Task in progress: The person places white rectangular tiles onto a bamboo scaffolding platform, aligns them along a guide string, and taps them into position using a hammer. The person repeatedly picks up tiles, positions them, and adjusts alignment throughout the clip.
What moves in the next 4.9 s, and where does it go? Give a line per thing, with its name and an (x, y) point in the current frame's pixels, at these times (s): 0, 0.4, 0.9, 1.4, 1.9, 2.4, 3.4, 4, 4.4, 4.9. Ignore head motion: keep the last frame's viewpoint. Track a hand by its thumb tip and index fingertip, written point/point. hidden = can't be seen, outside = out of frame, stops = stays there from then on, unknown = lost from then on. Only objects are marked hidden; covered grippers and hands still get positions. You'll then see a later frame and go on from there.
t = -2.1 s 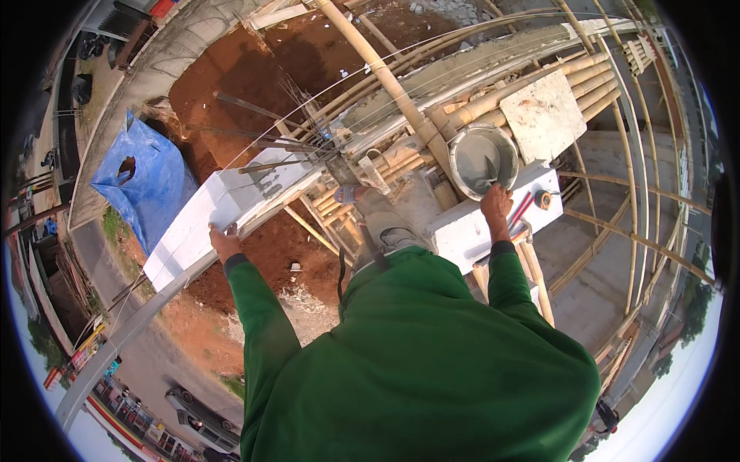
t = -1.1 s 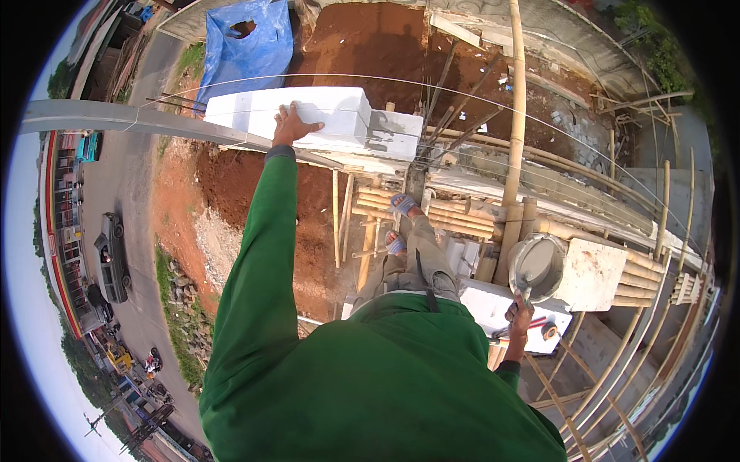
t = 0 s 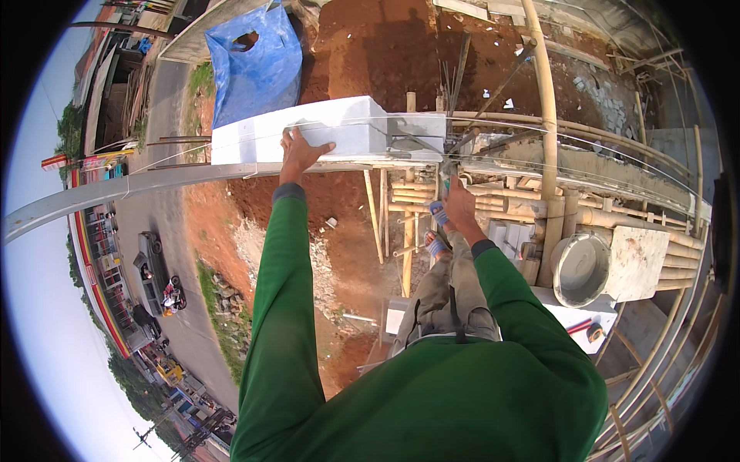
mortar trowel with green handle: (446, 171) (433, 164) (428, 151) (406, 161) (460, 199) (592, 276) (467, 205) (420, 149) (428, 131) (413, 181)
left hand: (333, 147)/(294, 125) (331, 147)/(300, 118) (328, 148)/(301, 118) (328, 148)/(300, 118) (327, 147)/(298, 120) (327, 143)/(300, 114) (326, 145)/(298, 116) (329, 147)/(300, 118) (328, 146)/(298, 117) (348, 146)/(316, 116)
right hand: (445, 195)/(452, 182) (424, 187)/(435, 182) (416, 179)/(423, 182) (400, 177)/(398, 187) (453, 237)/(458, 233) (577, 289)/(582, 294) (476, 242)/(476, 245) (415, 167)/(424, 161) (412, 152)/(419, 159) (415, 202)/(412, 207)

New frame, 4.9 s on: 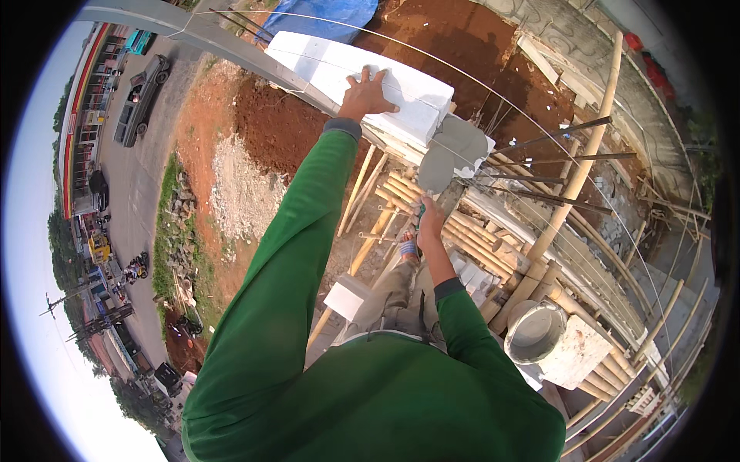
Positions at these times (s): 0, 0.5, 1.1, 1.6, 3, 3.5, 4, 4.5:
mortar trowel with green handle: (434, 178) (415, 156) (448, 173) (395, 159) (396, 133) (360, 115) (463, 177) (423, 133)
left hand: (396, 112)/(382, 69) (368, 321)/(366, 322) (358, 297)/(359, 293) (321, 333)/(317, 332) (370, 341)/(371, 339) (381, 347)/(381, 344) (351, 311)/(354, 309) (324, 301)/(325, 299)
right hand: (425, 197)/(419, 200) (427, 191)/(433, 187) (429, 198)/(434, 198) (355, 168)/(376, 169) (390, 156)/(398, 154) (361, 145)/(370, 139) (447, 204)/(462, 197) (425, 174)/(436, 166)

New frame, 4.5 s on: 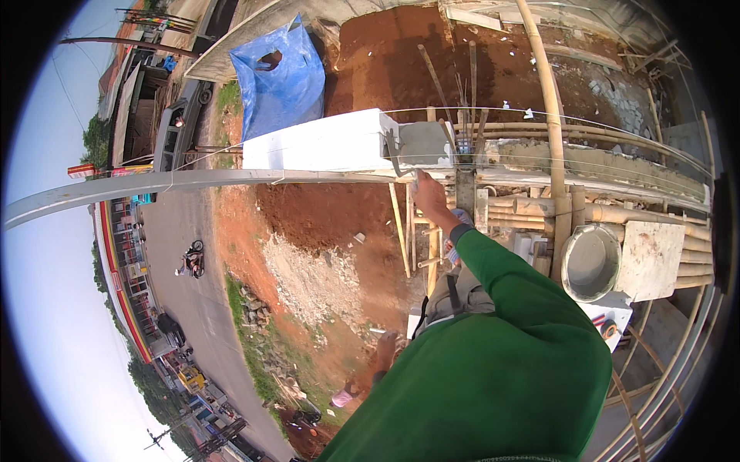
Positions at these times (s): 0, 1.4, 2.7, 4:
mortar trowel with green handle: (394, 158) (596, 281) (389, 155) (388, 161)
left hand: (396, 334)/(397, 331) (369, 275)/(369, 271) (336, 179)/(332, 135) (333, 179)/(331, 136)
right hand: (415, 188)/(420, 177) (585, 286)/(581, 297) (382, 189)/(392, 181) (406, 189)/(411, 173)

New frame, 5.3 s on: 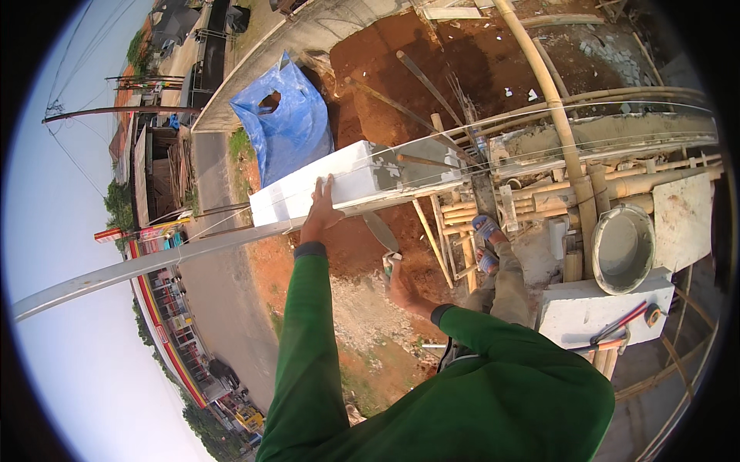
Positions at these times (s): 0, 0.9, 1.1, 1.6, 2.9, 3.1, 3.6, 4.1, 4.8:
mortar trowel with green handle: (385, 239) (617, 270) (612, 271) (612, 271) hidden hidden hidden hidden hidden
short white concrete block: hidden hidden hidden hidden (570, 409) (575, 395) (575, 402) (466, 389) (393, 335)
left hand: (341, 217)/(330, 175) (446, 309)/(445, 306) (437, 298)/(439, 296) (451, 287)/(447, 289) (564, 391)/(578, 380) (586, 388)/(590, 367) (570, 405)/(580, 386) (481, 400)/(487, 386) (401, 325)/(421, 302)
right hand: (382, 274)/(390, 259) (618, 291)/(633, 285) (619, 298)/(632, 293) (525, 246)/(522, 234) (386, 225)/(375, 215) (392, 243)/(385, 235) (396, 254)/(390, 249) (424, 302)/(398, 314) (433, 311)/(390, 303)

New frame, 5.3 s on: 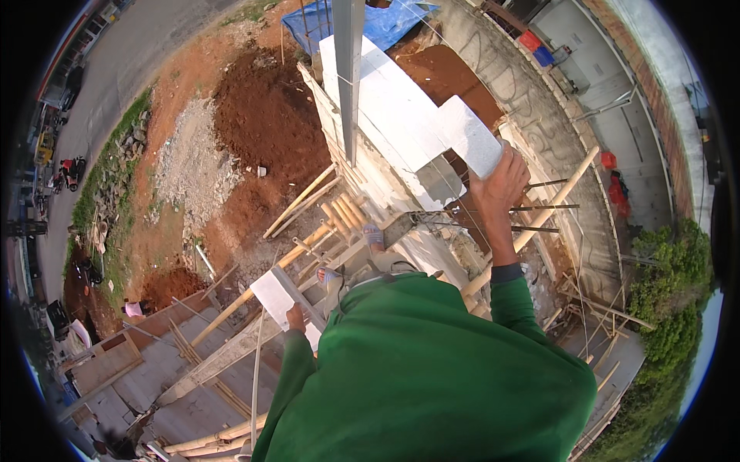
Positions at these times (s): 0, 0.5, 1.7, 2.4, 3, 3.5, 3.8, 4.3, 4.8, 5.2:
short white concrete block: (471, 136) (472, 153) (455, 163) (464, 166) (462, 168) (462, 168) stops
left hand: (298, 301)/(301, 303) (319, 294)/(322, 296) (320, 264)/(318, 269) (450, 150)/(459, 135) (435, 159)/(459, 145) (436, 157)/(458, 144) (435, 158)/(458, 144) (433, 158)/(454, 142) (433, 160)/(456, 144) (384, 163)/(375, 145)
right hand: (477, 168)/(503, 140) (478, 171)/(492, 148) (461, 170)/(470, 156) (450, 266)/(455, 264) (478, 269)/(481, 269) (512, 258)/(512, 259) (502, 259)/(502, 260) (499, 256)/(502, 256) (490, 257)/(496, 257) (436, 279)/(436, 281)

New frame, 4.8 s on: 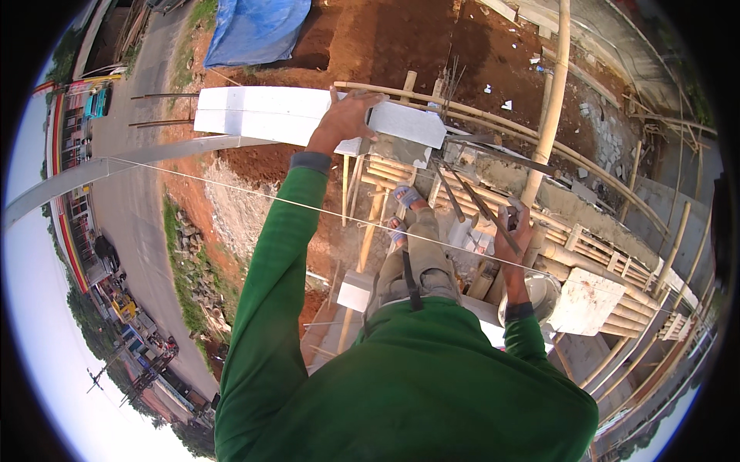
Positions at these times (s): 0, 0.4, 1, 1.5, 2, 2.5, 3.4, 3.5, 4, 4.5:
short white concrete block: hidden hidden (434, 389) (440, 381) (439, 383) (395, 391) (305, 293) (318, 266) (358, 183) (364, 183)
left hand: (373, 139)/(383, 97) (323, 193)/(303, 182) (394, 321)/(395, 323) (451, 367)/(464, 352) (449, 375)/(452, 365) (410, 381)/(422, 382) (346, 276)/(327, 261) (377, 234)/(372, 219) (448, 167)/(456, 157) (443, 180)/(451, 175)
right hand: (502, 210)/(511, 202) (463, 246)/(467, 245) (429, 179)/(429, 177) (360, 182)/(360, 179) (359, 195)/(359, 191) (363, 230)/(362, 225) (374, 258)/(355, 224) (387, 230)/(384, 186) (405, 159)/(423, 102) (414, 174)/(413, 123)

